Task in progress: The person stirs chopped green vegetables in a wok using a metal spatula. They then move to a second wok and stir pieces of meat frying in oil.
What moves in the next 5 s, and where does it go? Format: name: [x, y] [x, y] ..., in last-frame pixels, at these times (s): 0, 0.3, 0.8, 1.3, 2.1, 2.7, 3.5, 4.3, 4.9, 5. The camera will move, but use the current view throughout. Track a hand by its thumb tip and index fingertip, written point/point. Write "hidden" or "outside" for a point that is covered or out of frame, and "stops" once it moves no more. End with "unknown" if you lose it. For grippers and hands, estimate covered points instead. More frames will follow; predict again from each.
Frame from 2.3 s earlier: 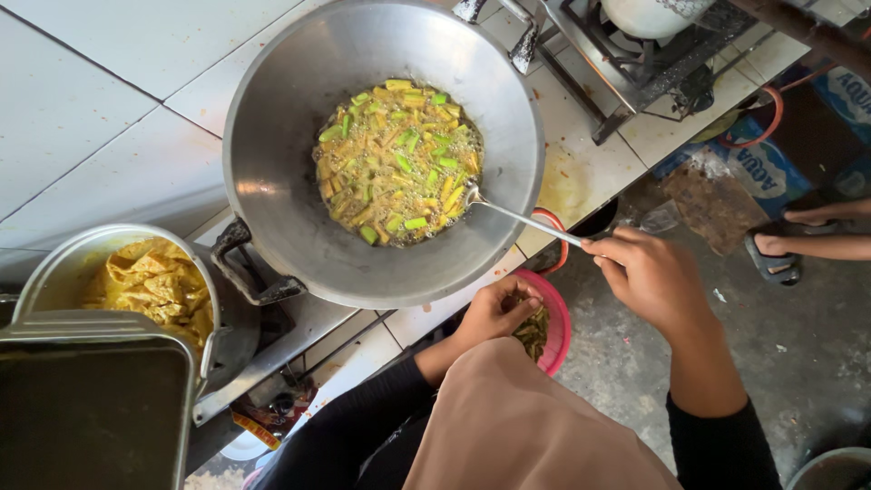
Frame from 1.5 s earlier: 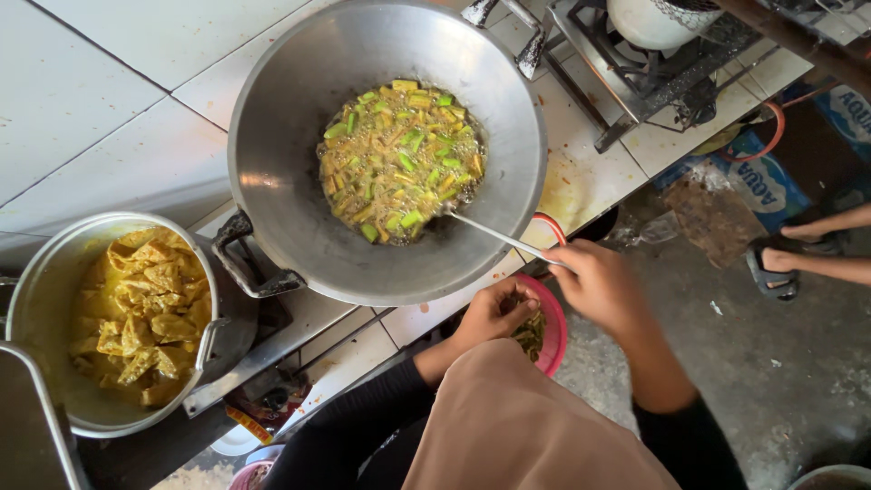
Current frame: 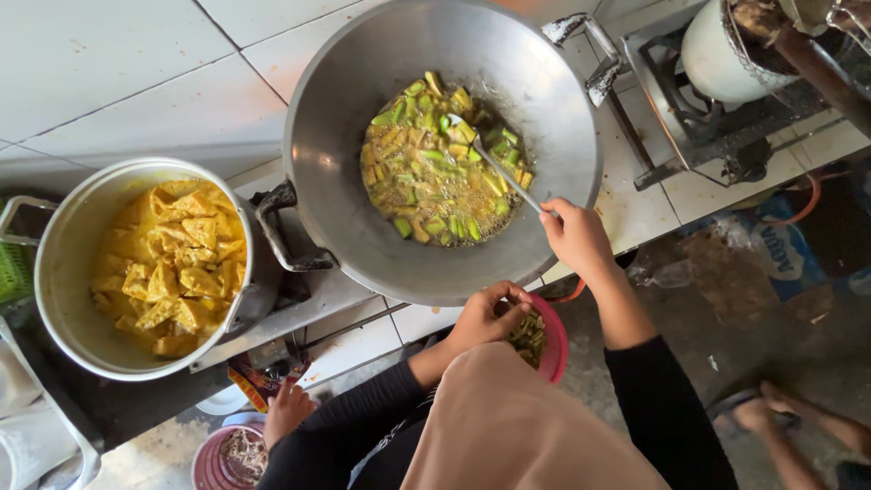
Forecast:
long-handled metal spatula: [502, 171] [505, 200] [565, 237] [529, 278] [491, 227] [480, 243] [517, 286] [487, 270] [485, 224] [479, 220]
left hand: [527, 307]/[526, 304] [527, 309]/[528, 305] [525, 313]/[526, 310] [506, 324]/[504, 319] [490, 346]/[490, 343] [495, 353]/[495, 348] [484, 386]/[486, 380] [436, 392]/[437, 387] [471, 375]/[472, 370] [475, 372]/[475, 368]
right hand: [542, 213]/[544, 207] [551, 242]/[549, 228] [622, 283]/[618, 265] [591, 323]/[585, 306] [522, 274]/[524, 259] [521, 289]/[514, 276] [541, 340]/[542, 326] [508, 347]/[511, 334] [514, 266]/[519, 250] [508, 257]/[511, 244]

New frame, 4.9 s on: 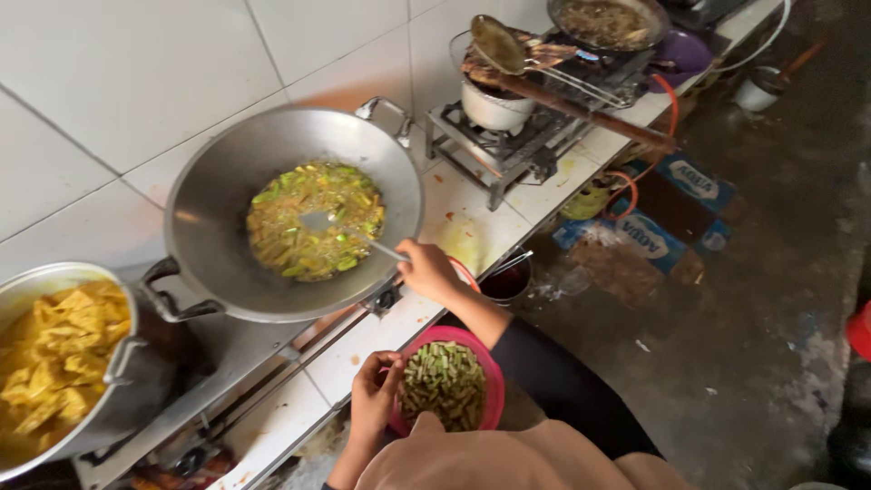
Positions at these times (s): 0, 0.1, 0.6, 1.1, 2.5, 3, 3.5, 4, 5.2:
long-handled metal spatula: [365, 240] [362, 240] [369, 229] [371, 221] [370, 224] [355, 238] [388, 226] [378, 233] [462, 267]
left hand: [401, 364]/[401, 361] [405, 363]/[405, 360] [389, 356]/[389, 354] [375, 354]/[375, 351] [373, 355]/[374, 353] [378, 349]/[378, 347] [381, 351]/[381, 350] [384, 345]/[383, 343] [390, 389]/[389, 375]
right hand: [400, 263]/[399, 251] [394, 260]/[394, 251] [396, 250]/[396, 243] [395, 249]/[398, 241] [395, 257]/[398, 250] [393, 265]/[393, 256] [416, 257]/[417, 246] [413, 263]/[413, 251] [508, 336]/[501, 327]

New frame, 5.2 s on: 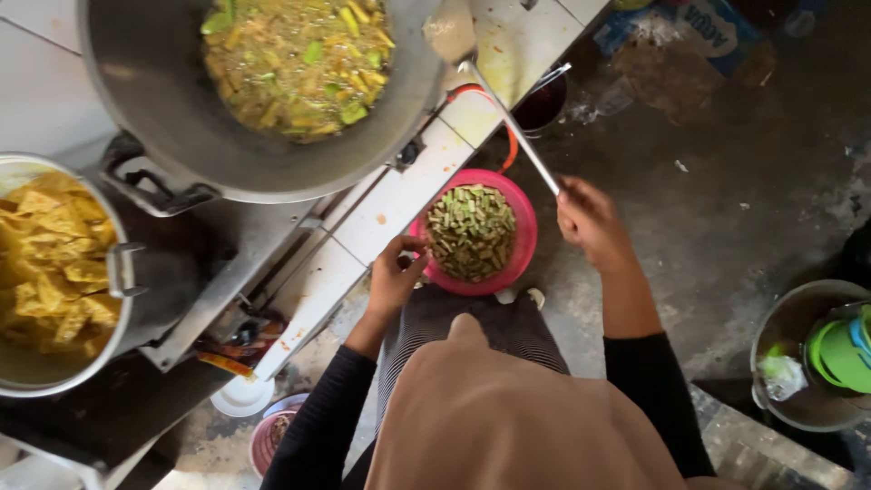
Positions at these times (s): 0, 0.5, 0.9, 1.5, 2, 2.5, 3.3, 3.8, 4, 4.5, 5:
long-handled metal spatula: [504, 112] [565, 185] [561, 198] [565, 188] [644, 199] [647, 193] [621, 174] [621, 133] [599, 124] [452, 65] outside
pink basket of chopped green vegetables: [472, 231] [472, 231] [472, 231] [480, 226] [546, 228] [558, 214] [568, 208] [579, 214] stops
left hand: [424, 259]/[421, 246] [454, 269]/[451, 261] [452, 265]/[447, 264] [441, 263]/[426, 256] [495, 259]/[483, 251] [509, 231]/[503, 227] [526, 206]/[520, 198] [552, 206]/[551, 198] [530, 207]/[531, 200] [478, 209]/[476, 201] [475, 218]/[475, 210]
right hand: [561, 197]/[552, 186] [598, 237]/[590, 236] [553, 236]/[568, 244] [529, 222]/[538, 224] [596, 229]/[608, 227] [606, 209]/[613, 209] [610, 204]/[616, 207] [650, 185]/[659, 187] [644, 167]/[647, 170] [538, 124]/[519, 117] [452, 51]/[445, 38]

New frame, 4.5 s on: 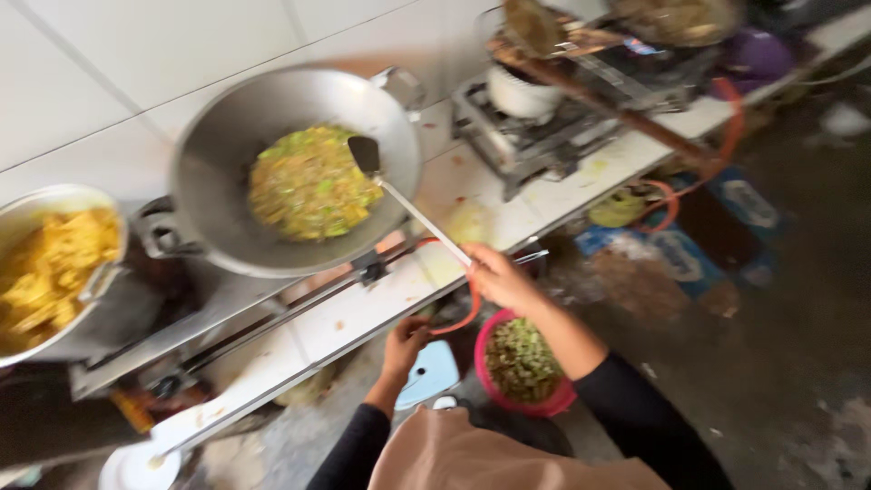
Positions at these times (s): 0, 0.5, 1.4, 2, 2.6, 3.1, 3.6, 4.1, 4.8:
long-handled metal spatula: [411, 208] [396, 162] [389, 191] [373, 186] [384, 200] [420, 166] [381, 201] [389, 226] [417, 183]
left hand: [424, 328]/[425, 322] [418, 335]/[420, 328] [438, 330]/[444, 324] [429, 321]/[433, 315] [424, 331]/[427, 324] [424, 327]/[427, 322] [428, 327]/[430, 321] [431, 328]/[434, 321] [416, 330]/[420, 325]
right hand: [466, 265]/[455, 257] [425, 202]/[422, 192] [442, 248]/[429, 228] [418, 243]/[406, 218] [417, 236]/[407, 224] [438, 215]/[437, 201] [413, 239]/[410, 225] [432, 260]/[418, 240] [447, 230]/[443, 212]

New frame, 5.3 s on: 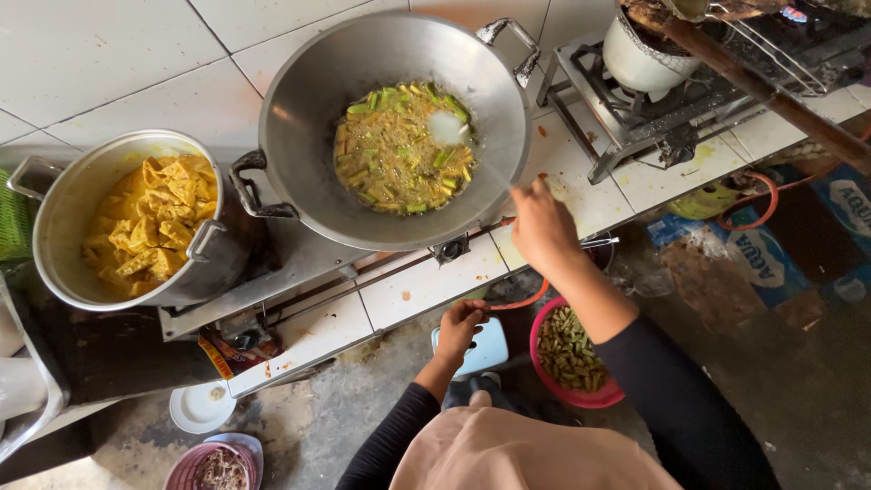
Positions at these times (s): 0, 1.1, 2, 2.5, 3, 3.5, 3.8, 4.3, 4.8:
long-handled metal spatula: [486, 162] [447, 195] [458, 201] [494, 133] [494, 133] [464, 170] [469, 180] [520, 203] [459, 181]
right hand: [524, 219]/[521, 195] [491, 238]/[481, 219] [506, 238]/[496, 224] [518, 178]/[518, 163] [506, 170]/[511, 164] [493, 190]/[488, 185] [521, 210]/[508, 194] [589, 230]/[563, 213] [508, 231]/[496, 208]

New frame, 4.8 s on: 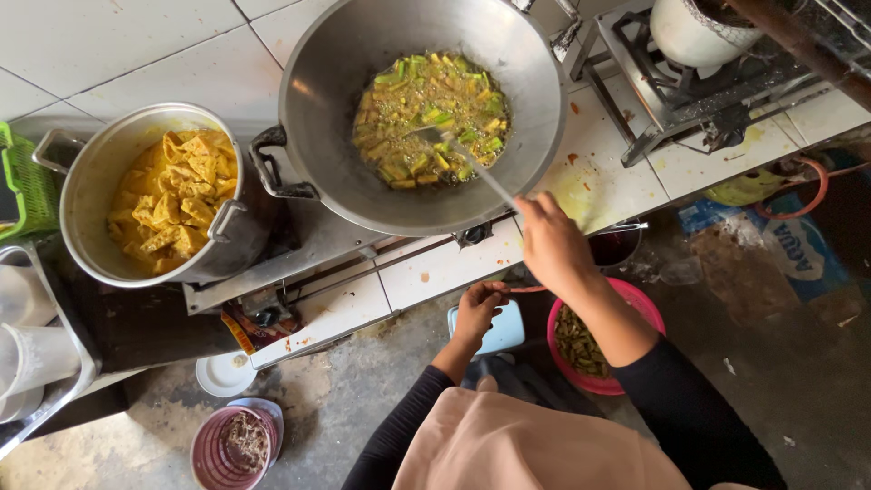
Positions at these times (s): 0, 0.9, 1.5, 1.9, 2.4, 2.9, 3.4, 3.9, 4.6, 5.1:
long-handled metal spatula: [480, 170] [510, 173] [536, 211] [564, 200] [691, 286] outside outside outside outside outside
left hand: [497, 296]/[501, 289] [501, 307]/[506, 300] [519, 306]/[527, 301] [535, 313]/[541, 313] [631, 360]/[634, 356] [796, 432]/[795, 440] outside outside outside outside
right hand: [529, 227]/[519, 202] [549, 225]/[545, 201] [559, 257]/[557, 229] [586, 275]/[589, 251] [730, 359]/[725, 340] outside outside outside outside outside

